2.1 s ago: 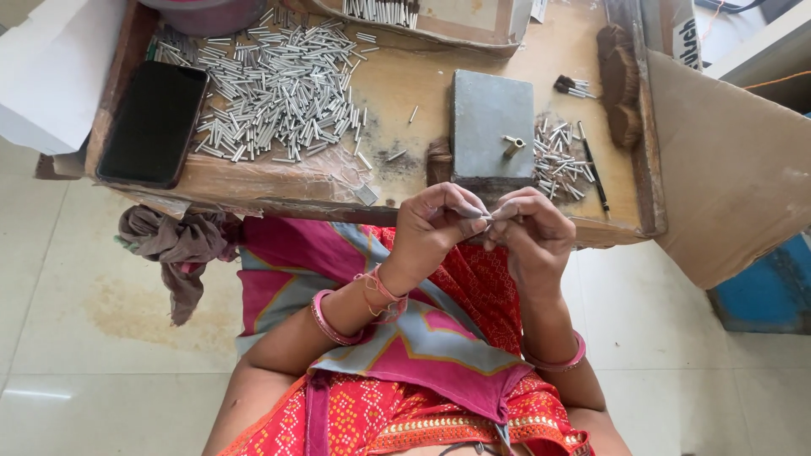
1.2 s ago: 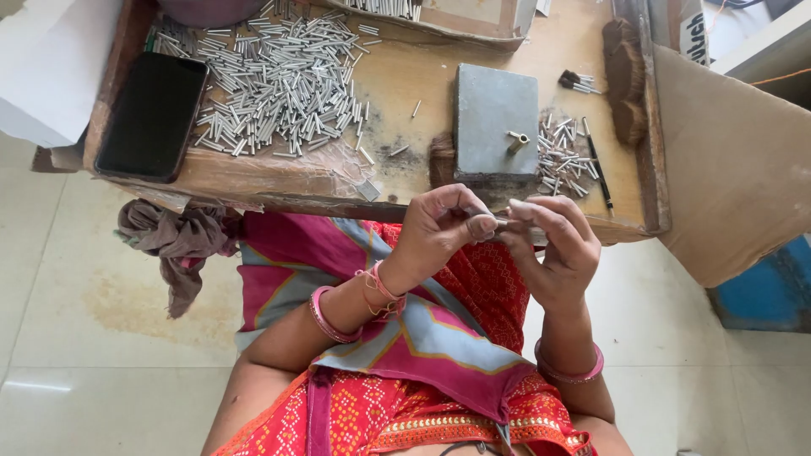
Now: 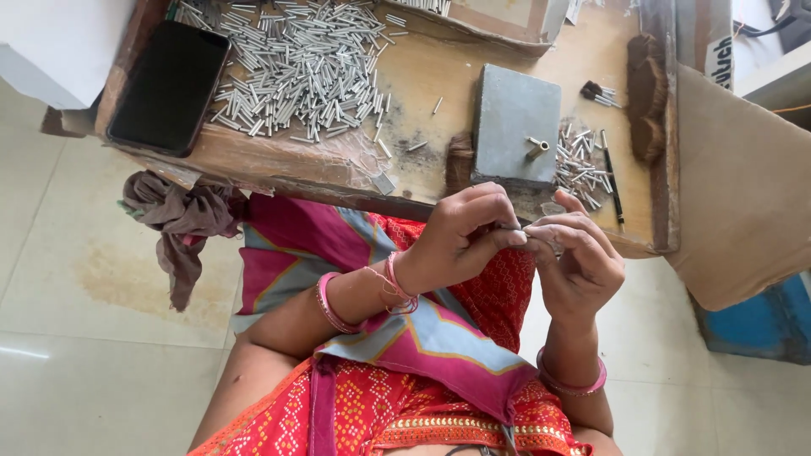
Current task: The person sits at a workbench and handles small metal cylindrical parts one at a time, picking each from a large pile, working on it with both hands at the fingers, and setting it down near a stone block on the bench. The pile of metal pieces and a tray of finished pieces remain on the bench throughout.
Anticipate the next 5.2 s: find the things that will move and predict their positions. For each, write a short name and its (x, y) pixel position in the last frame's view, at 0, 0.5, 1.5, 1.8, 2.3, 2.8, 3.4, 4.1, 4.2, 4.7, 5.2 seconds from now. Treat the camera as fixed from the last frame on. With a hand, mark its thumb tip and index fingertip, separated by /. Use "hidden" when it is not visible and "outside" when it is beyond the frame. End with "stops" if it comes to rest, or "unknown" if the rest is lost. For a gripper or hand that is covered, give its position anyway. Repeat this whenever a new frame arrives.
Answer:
small silver metal tube: (520, 232) (523, 236) (584, 163) hidden hidden hidden hidden hidden hidden hidden hidden
tuft of brown bristles: hidden hidden hidden hidden hidden hidden hidden (493, 189) (494, 193) (459, 167) (491, 199)
left hand: (521, 237)/(504, 232) (521, 240)/(498, 236) (477, 138)/(476, 119) (486, 122)/(471, 107) (457, 99)/(476, 100) (447, 99)/(456, 96) (456, 147)/(453, 140) (481, 196)/(487, 194) (482, 192)/(486, 188) (447, 163)/(444, 163) (483, 196)/(479, 196)
right hand: (524, 239)/(538, 235) (526, 242)/(540, 233) (585, 158)/(589, 159) (465, 193)/(468, 178) (456, 169)/(455, 154) (461, 163)/(459, 150) (469, 152)/(471, 143) (492, 212)/(493, 196) (493, 203)/(505, 187) (475, 181)/(476, 167) (499, 206)/(502, 194)

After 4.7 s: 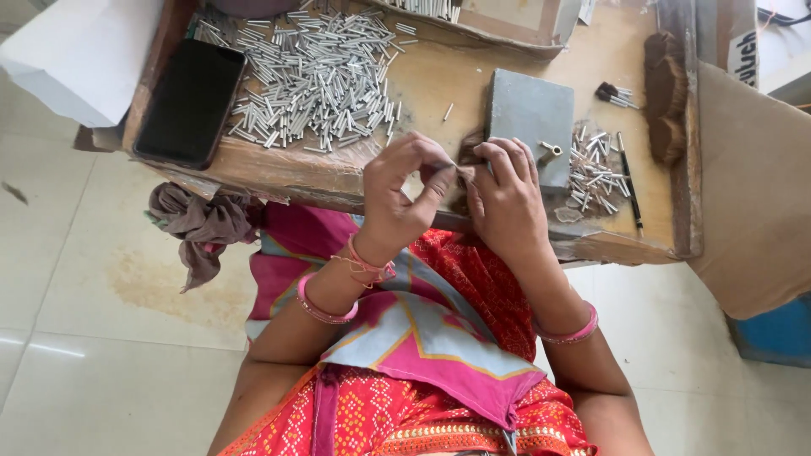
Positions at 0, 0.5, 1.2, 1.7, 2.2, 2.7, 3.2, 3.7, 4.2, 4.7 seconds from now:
small silver metal tube: hidden hidden (471, 127) (541, 174) (532, 184) (525, 193) (517, 200) (517, 207) (510, 210) (512, 213)
tuft of brown bristles: (459, 168) (491, 200) (514, 187) (534, 180) (532, 187) (530, 195) (522, 201) (522, 208) (514, 212) (519, 215)
left hand: (446, 165)/(442, 165) (483, 197)/(480, 198) (462, 131)/(464, 123) (521, 176)/(538, 162) (526, 203)/(545, 186) (515, 195)/(510, 186) (510, 202)/(503, 197) (510, 208)/(501, 203) (504, 212)/(495, 209) (509, 218)/(502, 213)
right hand: (475, 182)/(475, 168) (499, 207)/(501, 195) (518, 189)/(521, 183) (543, 179)/(535, 176) (551, 205)/(544, 189) (546, 199)/(544, 193) (538, 206)/(537, 197) (538, 213)/(536, 206) (516, 214)/(522, 207) (520, 216)/(530, 202)

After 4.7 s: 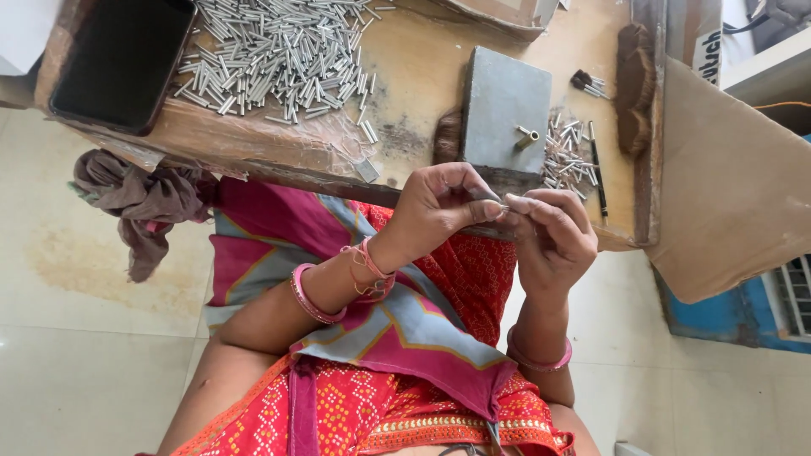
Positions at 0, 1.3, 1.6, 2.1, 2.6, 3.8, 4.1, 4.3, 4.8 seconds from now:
small silver metal tube: (499, 205) (506, 221) (510, 227) (498, 263) (549, 150) hidden hidden hidden hidden
tuft of brown bristles: (506, 208) (511, 222) (513, 230) hidden hidden hidden hidden hidden hidden
left hand: (495, 210)/(488, 205) (505, 220)/(487, 211) (505, 226)/(481, 222) (497, 282)/(474, 264) (449, 169)/(453, 132) (435, 140)/(440, 128) (449, 144)/(447, 122) (449, 133)/(450, 96) (445, 163)/(468, 151)
right hand: (507, 209)/(519, 195) (504, 226)/(521, 219) (505, 232)/(521, 223) (501, 281)/(507, 265) (553, 151)/(555, 147) (457, 142)/(460, 133) (460, 191)/(464, 185) (451, 205)/(454, 191) (469, 199)/(475, 193)

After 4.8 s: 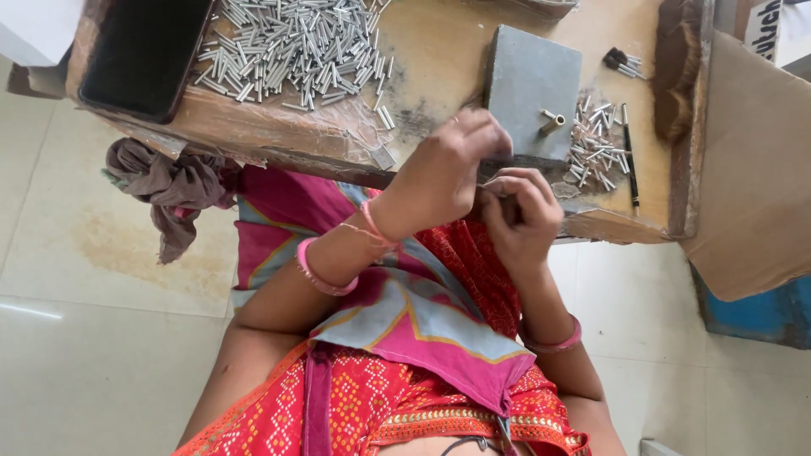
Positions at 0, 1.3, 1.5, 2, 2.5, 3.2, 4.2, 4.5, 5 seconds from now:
small silver metal tube: (387, 117) hidden hidden (534, 189) (531, 200) (526, 213) (527, 219) (523, 218) (466, 139)
tuft of brown bristles: (483, 186) (521, 195) (517, 194) (526, 184) (526, 195) (527, 213) (529, 221) (527, 219) (476, 138)
left hand: (464, 152)/(489, 139) (379, 122)/(393, 113) (388, 117)/(404, 102) (517, 192)/(531, 181) (516, 225)/(528, 204) (515, 219)/(507, 211) (514, 218)/(506, 215) (516, 221)/(504, 215) (458, 145)/(445, 143)
right hand: (490, 190)/(497, 183) (528, 194)/(533, 187) (524, 193)/(529, 189) (540, 188)/(532, 181) (531, 221)/(525, 202) (539, 216)/(540, 210) (534, 226)/(549, 208) (526, 220)/(535, 206) (490, 159)/(494, 148)

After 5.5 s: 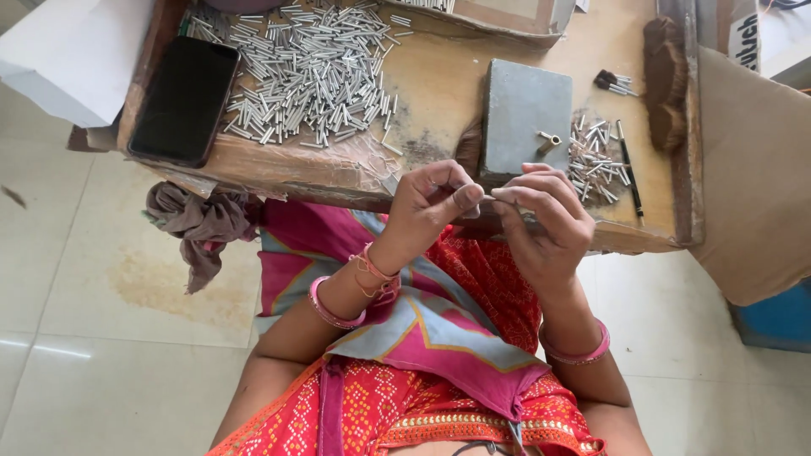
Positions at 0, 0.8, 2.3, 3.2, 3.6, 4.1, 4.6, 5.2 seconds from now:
left hand: (477, 191)/(469, 200) (495, 194)/(486, 204) (540, 310)/(537, 306) (473, 218)/(469, 191) (363, 287)/(366, 275) (240, 420)/(236, 418) (249, 444)/(253, 428) outside/(274, 405)
right hand: (494, 199)/(504, 190) (509, 193)/(511, 188) (373, 272)/(348, 256) (571, 176)/(573, 168) (487, 199)/(486, 192) (475, 195)/(477, 190) (474, 203)/(478, 199) (486, 201)/(489, 199)

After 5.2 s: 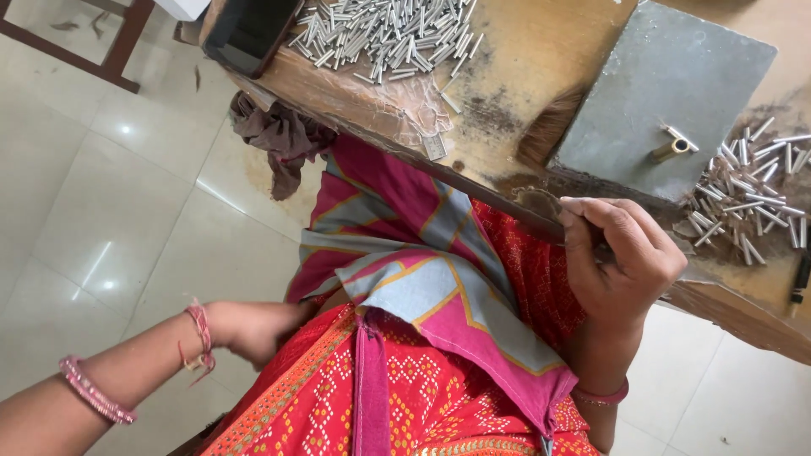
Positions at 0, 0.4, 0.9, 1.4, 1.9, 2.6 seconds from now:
left hand: (282, 369)/(317, 323) (310, 329)/(317, 318) (309, 344)/(314, 323) (309, 344)/(323, 307) (313, 351)/(320, 323) (309, 311)/(315, 299)
right hand: (575, 206)/(577, 205) (582, 200)/(584, 202) (585, 192)/(585, 193) (587, 190)/(590, 186) (590, 194)/(589, 191) (593, 193)/(593, 184)

